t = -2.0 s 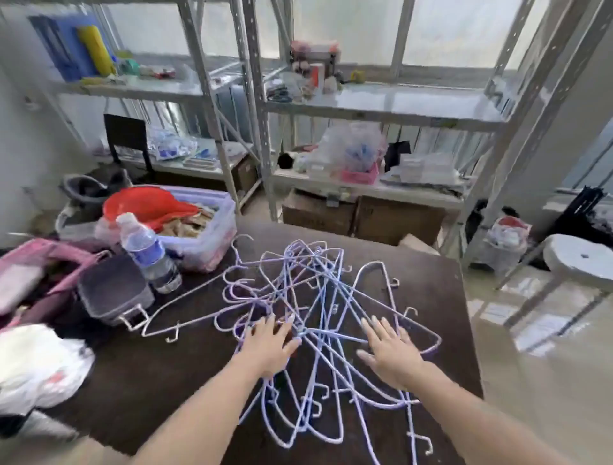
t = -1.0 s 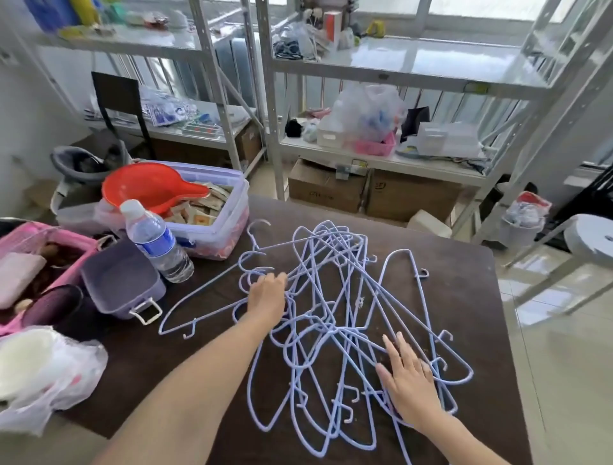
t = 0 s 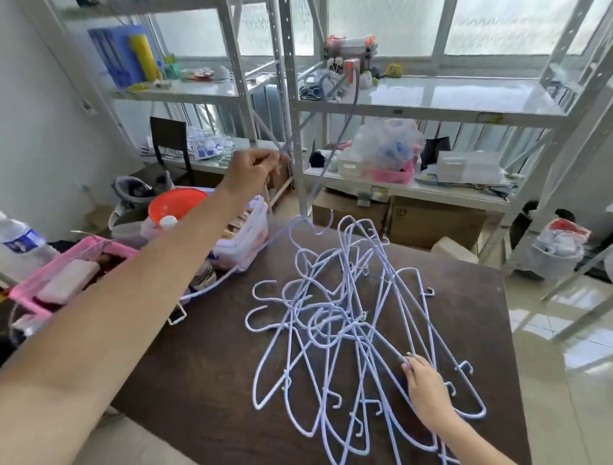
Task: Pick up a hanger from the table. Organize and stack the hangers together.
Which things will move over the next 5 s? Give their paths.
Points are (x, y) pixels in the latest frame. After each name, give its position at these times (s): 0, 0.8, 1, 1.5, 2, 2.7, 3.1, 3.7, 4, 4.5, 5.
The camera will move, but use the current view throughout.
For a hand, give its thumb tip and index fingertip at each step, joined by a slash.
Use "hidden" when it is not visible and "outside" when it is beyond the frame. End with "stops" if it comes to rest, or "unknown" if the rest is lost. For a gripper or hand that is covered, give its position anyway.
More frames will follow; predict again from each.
bunch of light blue hangers: (350, 326) (373, 331) (375, 332) (380, 333) (369, 323) (389, 338) (383, 340) (373, 342) (378, 339) (388, 345) (389, 316)
left hand: (275, 155)/(288, 164) (412, 274)/(419, 275) (404, 267)/(408, 259) (388, 233)/(394, 227) (374, 251)/(382, 247) (370, 345)/(357, 341) (359, 341)/(356, 343) (363, 367)/(356, 372) (365, 351)/(368, 361) (379, 364)/(383, 367) (395, 337)/(401, 356)
right hand: (407, 363)/(401, 358) (419, 271)/(397, 269) (410, 272)/(395, 260) (460, 363)/(459, 372) (393, 314)/(371, 322) (435, 340)/(432, 346) (422, 349)/(418, 356) (404, 353)/(412, 342) (410, 326)/(416, 321) (419, 333)/(425, 336) (423, 324)/(428, 336)

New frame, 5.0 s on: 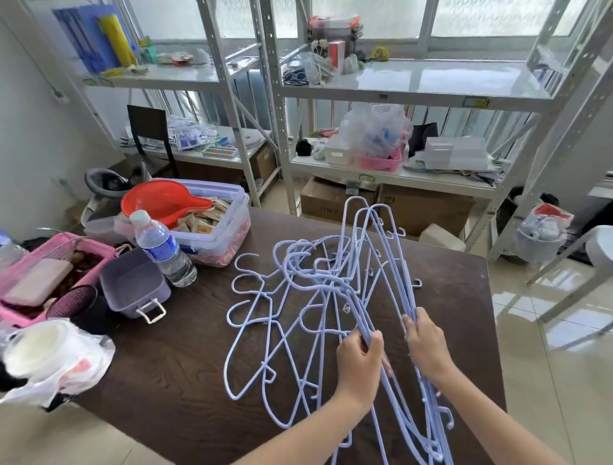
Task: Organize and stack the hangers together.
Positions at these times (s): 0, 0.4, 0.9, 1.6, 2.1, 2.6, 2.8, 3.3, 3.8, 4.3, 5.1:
bunch of light blue hangers: (374, 307) (372, 298) (389, 292) (390, 296) (385, 305) (379, 291) (374, 292) (380, 297) (373, 296) (370, 276) (348, 289)
left hand: (376, 330)/(381, 350) (387, 340)/(382, 333) (387, 284)/(388, 266) (352, 251)/(356, 244) (348, 184)/(360, 176) (325, 176)/(342, 172) (329, 170)/(349, 166) (414, 167)/(403, 166) (395, 175)/(389, 190) (432, 153)/(445, 163) (403, 197)/(389, 192)
right hand: (406, 315)/(410, 328) (387, 305)/(390, 318) (375, 306)/(371, 317) (367, 292)/(369, 307) (370, 306)/(369, 319) (358, 302)/(361, 315) (356, 298)/(357, 313) (359, 301)/(352, 304) (362, 298)/(361, 308) (339, 280)/(323, 289) (315, 293)/(315, 301)

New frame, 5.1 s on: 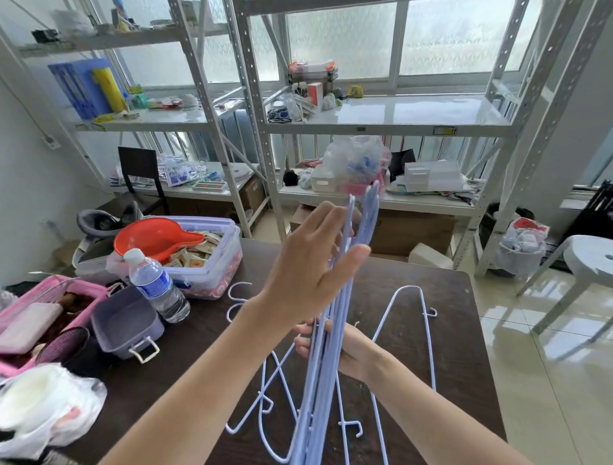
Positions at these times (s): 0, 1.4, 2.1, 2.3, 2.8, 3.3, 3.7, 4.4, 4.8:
bunch of light blue hangers: (335, 312) (360, 338) (340, 335) (337, 331) (327, 320) (328, 318) (323, 323) (344, 299) (352, 267)
left hand: (370, 227)/(362, 222) (272, 258)/(286, 263) (326, 244)/(343, 249) (323, 243)/(337, 236) (318, 225)/(321, 192) (272, 205)/(284, 195) (283, 219)/(281, 219) (236, 250)/(250, 252) (246, 250)/(260, 254)
right hand: (306, 318)/(306, 326) (348, 330)/(339, 333) (355, 335)/(338, 340) (353, 324)/(339, 325) (345, 326)/(329, 322) (372, 311)/(372, 330) (360, 306)/(354, 323) (383, 251)/(396, 278) (355, 208)/(366, 230)

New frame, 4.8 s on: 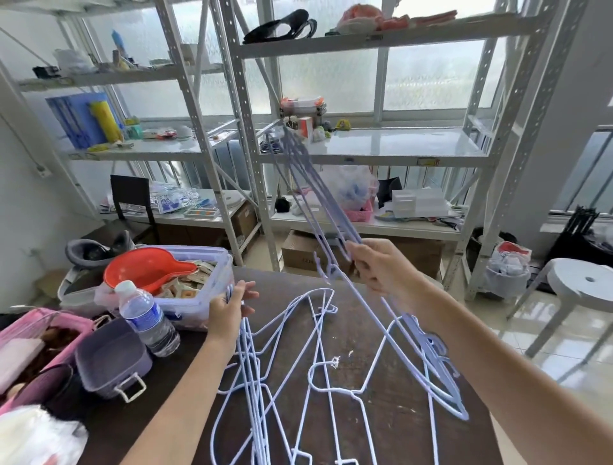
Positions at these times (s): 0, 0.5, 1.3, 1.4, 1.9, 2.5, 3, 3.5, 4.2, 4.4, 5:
bunch of light blue hangers: (345, 297) (331, 307) (355, 293) (353, 289) (338, 309) (342, 335) (328, 351) (318, 354) (305, 346) (308, 346) (282, 340)
left hand: (241, 281)/(254, 284) (219, 215)/(275, 228) (237, 262)/(256, 269) (238, 264)/(259, 270) (219, 244)/(275, 254) (306, 252)/(314, 257) (320, 260)/(324, 253) (306, 249)/(316, 245) (317, 270)/(314, 245) (313, 267)/(315, 264) (279, 243)/(287, 247)
right hand: (346, 241)/(357, 262) (363, 265)/(378, 286) (426, 227)/(431, 261) (431, 222)/(434, 256) (396, 257)/(398, 278) (353, 312)/(348, 341) (335, 360)/(337, 376) (340, 331)/(350, 358) (317, 319)/(309, 325) (321, 315)/(312, 320) (340, 310)/(330, 317)

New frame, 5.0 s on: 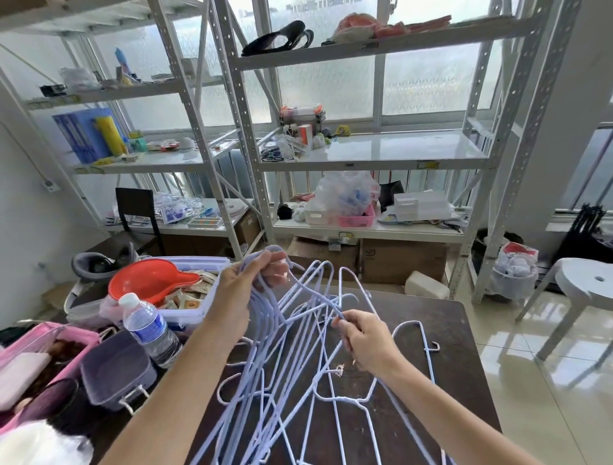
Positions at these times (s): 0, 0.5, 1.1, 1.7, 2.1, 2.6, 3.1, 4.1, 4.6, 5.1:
bunch of light blue hangers: (283, 350) (288, 361) (311, 367) (268, 380) (283, 370) (270, 373) (211, 407) (176, 453) (176, 450) (218, 421)
left hand: (276, 254)/(285, 257) (286, 264)/(297, 264) (298, 268)/(309, 267) (262, 273)/(274, 278) (272, 282)/(286, 287) (252, 262)/(269, 273) (184, 299)/(191, 300) (127, 362)/(152, 352) (121, 371)/(151, 356) (206, 342)/(226, 325)
right hand: (341, 318)/(331, 325) (349, 316)/(337, 322) (310, 325)/(301, 326) (360, 431)/(374, 430) (348, 326)/(353, 334) (275, 335)/(280, 341) (297, 381)/(299, 381) (282, 424)/(287, 429) (284, 440)/(291, 436) (354, 375)/(354, 391)

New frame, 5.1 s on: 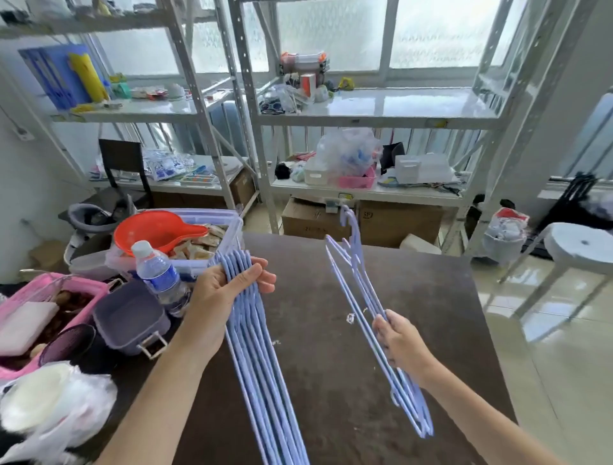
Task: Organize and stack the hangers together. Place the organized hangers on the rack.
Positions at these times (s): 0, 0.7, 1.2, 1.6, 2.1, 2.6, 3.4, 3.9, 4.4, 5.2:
bunch of light blue hangers: (257, 355) (358, 348) (366, 345) (363, 348) (359, 347) (359, 326) (370, 340) (360, 344) (361, 334) (363, 339)
left hand: (260, 274)/(264, 264) (359, 270)/(369, 274) (388, 273)/(391, 272) (374, 273)/(381, 277) (373, 283)/(377, 277) (390, 264)/(398, 261) (397, 286)/(394, 288) (356, 362)/(344, 321) (330, 354)/(313, 309) (330, 353)/(312, 323)
right hand: (376, 318)/(378, 331) (403, 354)/(408, 376) (382, 377)/(387, 395) (379, 351)/(387, 383) (370, 348)/(384, 368) (381, 279)/(376, 237) (404, 363)/(390, 325) (368, 347)/(366, 323) (403, 343)/(401, 301) (403, 341)/(406, 312)

